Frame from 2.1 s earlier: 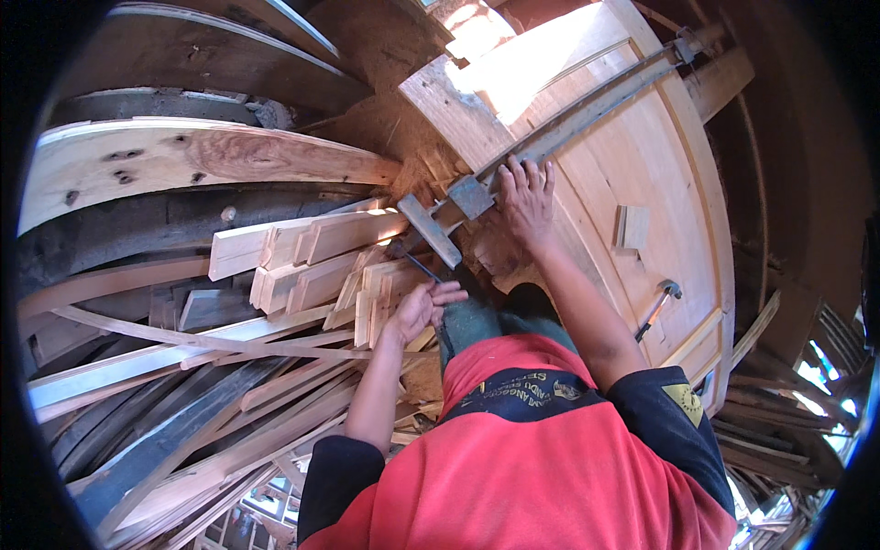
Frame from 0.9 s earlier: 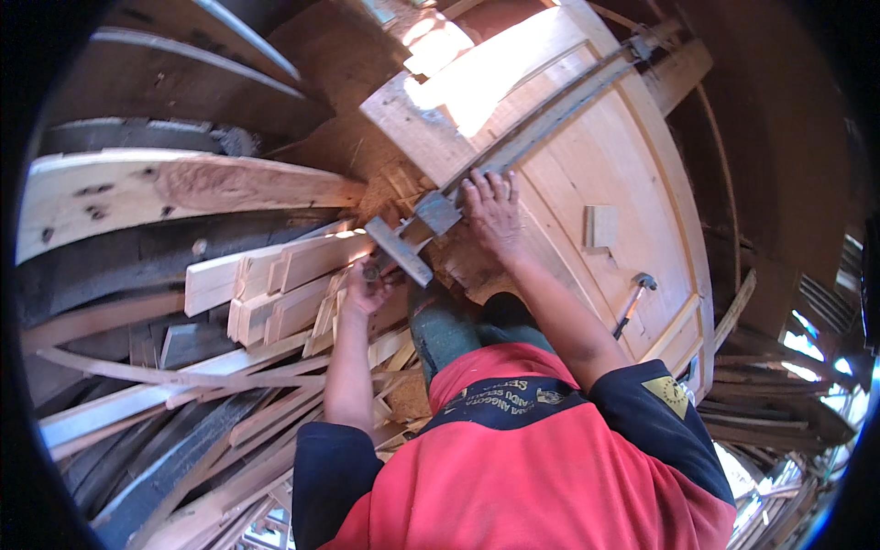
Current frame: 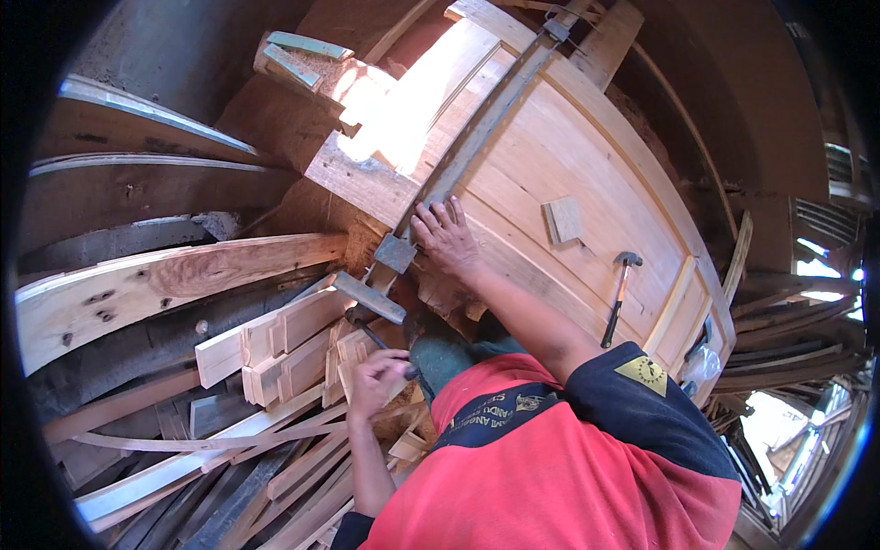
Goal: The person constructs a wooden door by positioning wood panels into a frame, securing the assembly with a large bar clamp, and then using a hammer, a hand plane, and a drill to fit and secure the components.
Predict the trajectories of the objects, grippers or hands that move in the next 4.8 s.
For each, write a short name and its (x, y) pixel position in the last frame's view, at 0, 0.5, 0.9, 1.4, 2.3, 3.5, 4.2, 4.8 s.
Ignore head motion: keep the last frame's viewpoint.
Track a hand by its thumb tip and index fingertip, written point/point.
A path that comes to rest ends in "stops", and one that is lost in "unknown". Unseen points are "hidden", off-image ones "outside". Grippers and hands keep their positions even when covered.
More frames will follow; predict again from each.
long metal bar clamp: (467, 151) (479, 141) (462, 145) (459, 145) (442, 166) (469, 146) (540, 129) (540, 129)
left hand: (396, 365)/(402, 359) (431, 376)/(413, 356) (302, 280)/(299, 275) (312, 351)/(358, 325) (321, 325)/(335, 307) (434, 315)/(435, 304) (394, 236)/(405, 237) (412, 283)/(417, 290)
right hand: (423, 249)/(417, 218) (420, 247)/(413, 219) (422, 240)/(413, 216) (425, 251)/(421, 216) (430, 235)/(422, 211) (427, 238)/(422, 208) (415, 243)/(411, 219) (601, 372)/(603, 372)

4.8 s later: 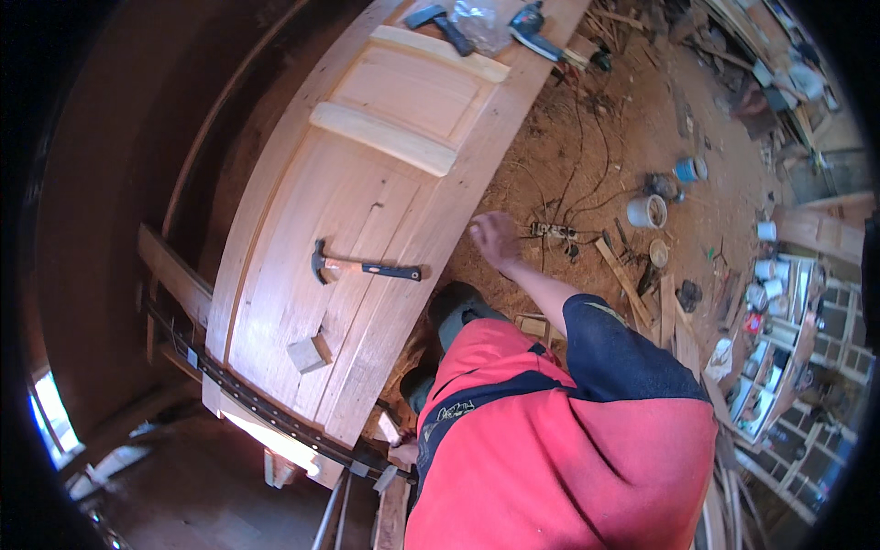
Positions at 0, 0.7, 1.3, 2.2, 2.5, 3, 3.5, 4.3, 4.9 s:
small pale wood shim: hidden hidden hidden hidden hidden hidden hidden (560, 57) (611, 62)
left hand: (383, 442)/(391, 434) (427, 304)/(422, 284) (502, 175)/(497, 171) outside outside outside outside stops
right hand: (474, 234)/(477, 225) (523, 307)/(527, 311) (580, 268)/(581, 272) (655, 167)/(655, 171) (653, 118)/(652, 121) (617, 84)/(616, 87) (562, 52)/(563, 52) (562, 57)/(562, 57) (610, 59)/(609, 63)

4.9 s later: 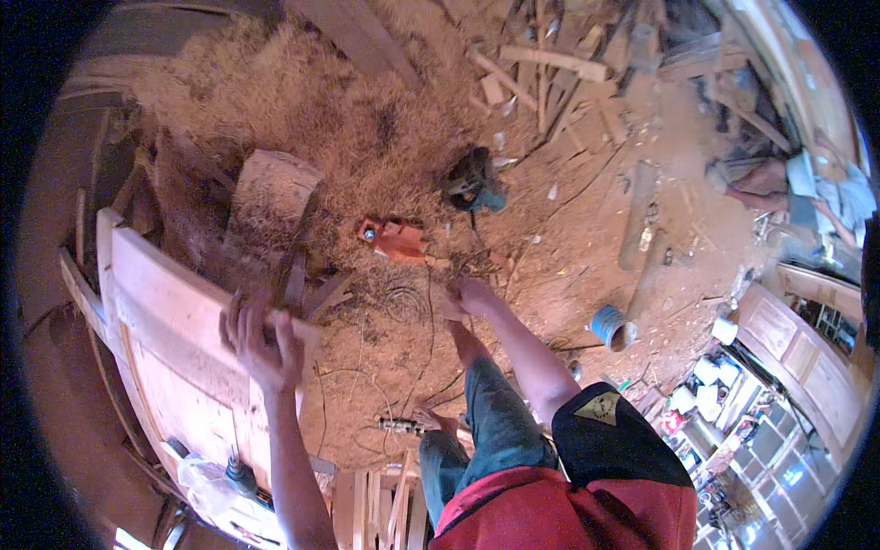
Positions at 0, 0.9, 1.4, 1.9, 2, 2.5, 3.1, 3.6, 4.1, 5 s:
long metal bar clamp: hidden outside outside outside outside outside outside outside (234, 534) (234, 534)
small pale wood shim: (448, 300) (386, 544) outside outside outside outside (228, 548) (213, 525) stops
left hand: (283, 314)/(265, 295) outside/(382, 544) outside outside outside outside outside/(230, 548) (214, 528)/(214, 524) stops
right hand: (447, 297)/(447, 295) (386, 544)/(380, 538) outside outside outside outside (233, 536)/(233, 532) (210, 531)/(206, 526) (193, 516)/(196, 511) (194, 523)/(191, 518)

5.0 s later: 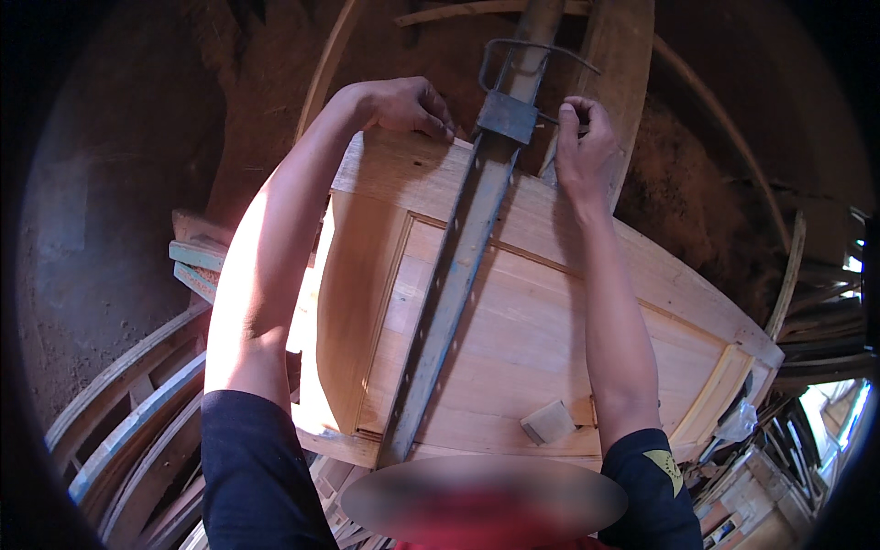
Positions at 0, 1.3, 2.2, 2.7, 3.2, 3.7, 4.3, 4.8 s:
long metal bar clamp: (457, 268) (456, 268) (462, 268) (460, 269) (455, 276) (457, 289) (421, 405) (414, 520)
thin reddish wood shim: (583, 410) (583, 410) (583, 410) (583, 410) (583, 410) (583, 410) (583, 410) (600, 392)
left hand: (447, 138)/(448, 135) (458, 141)/(455, 142) (468, 147)/(460, 144) (467, 147)/(461, 146) (461, 139)/(459, 134) (434, 405)/(402, 360) (430, 388)/(399, 352) (386, 484)/(360, 467)
right hand: (569, 97)/(574, 93) (530, 54)/(533, 64) (533, 58)/(538, 74) (532, 64)/(537, 78) (524, 69)/(533, 84) (533, 90)/(543, 86) (561, 422)/(580, 406) (578, 415)/(599, 401)

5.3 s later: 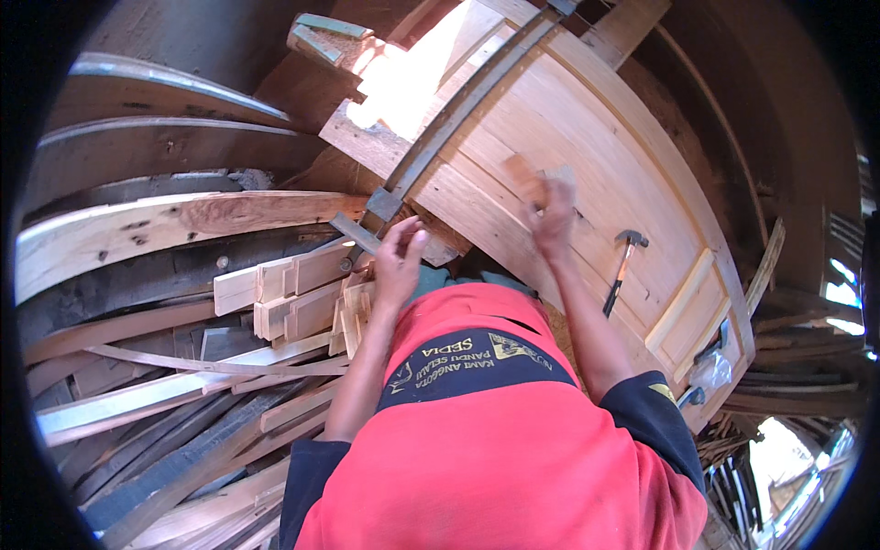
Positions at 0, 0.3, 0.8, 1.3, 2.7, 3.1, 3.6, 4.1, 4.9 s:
thin reddish wood shim: (524, 179) (393, 203) (374, 175) (385, 182) (389, 183) (390, 180) (389, 180) hidden hidden
left hand: (421, 233)/(411, 216) (392, 202)/(379, 186) (363, 163)/(352, 158) (386, 179)/(382, 172) (396, 181)/(395, 174) (394, 183)/(390, 175) (393, 184)/(383, 177) (365, 172)/(361, 173) (296, 227)/(322, 221)
right hand: (529, 202)/(542, 183) (413, 233)/(406, 212) (432, 180)/(421, 149) (429, 183)/(408, 156) (423, 211)/(409, 159) (422, 213)/(408, 158) (422, 212)/(407, 158) (421, 208)/(410, 157) (424, 205)/(416, 155)

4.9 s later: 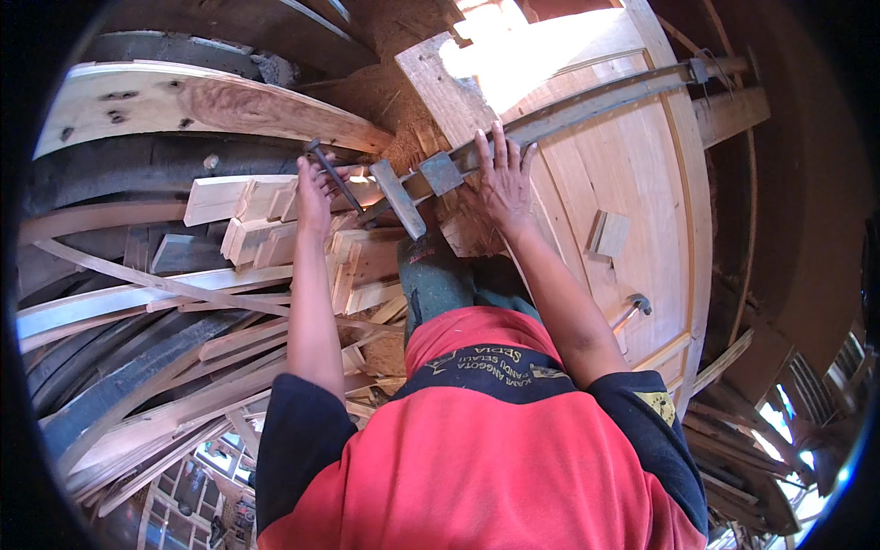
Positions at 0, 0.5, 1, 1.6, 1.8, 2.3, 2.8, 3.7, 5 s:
left hand: (304, 159)/(336, 159) (403, 260)/(418, 278) (284, 183)/(325, 177) (328, 179)/(353, 176) (299, 181)/(330, 180) (396, 259)/(416, 255) (354, 175)/(370, 187) (397, 286)/(398, 274) (384, 225)/(386, 228)

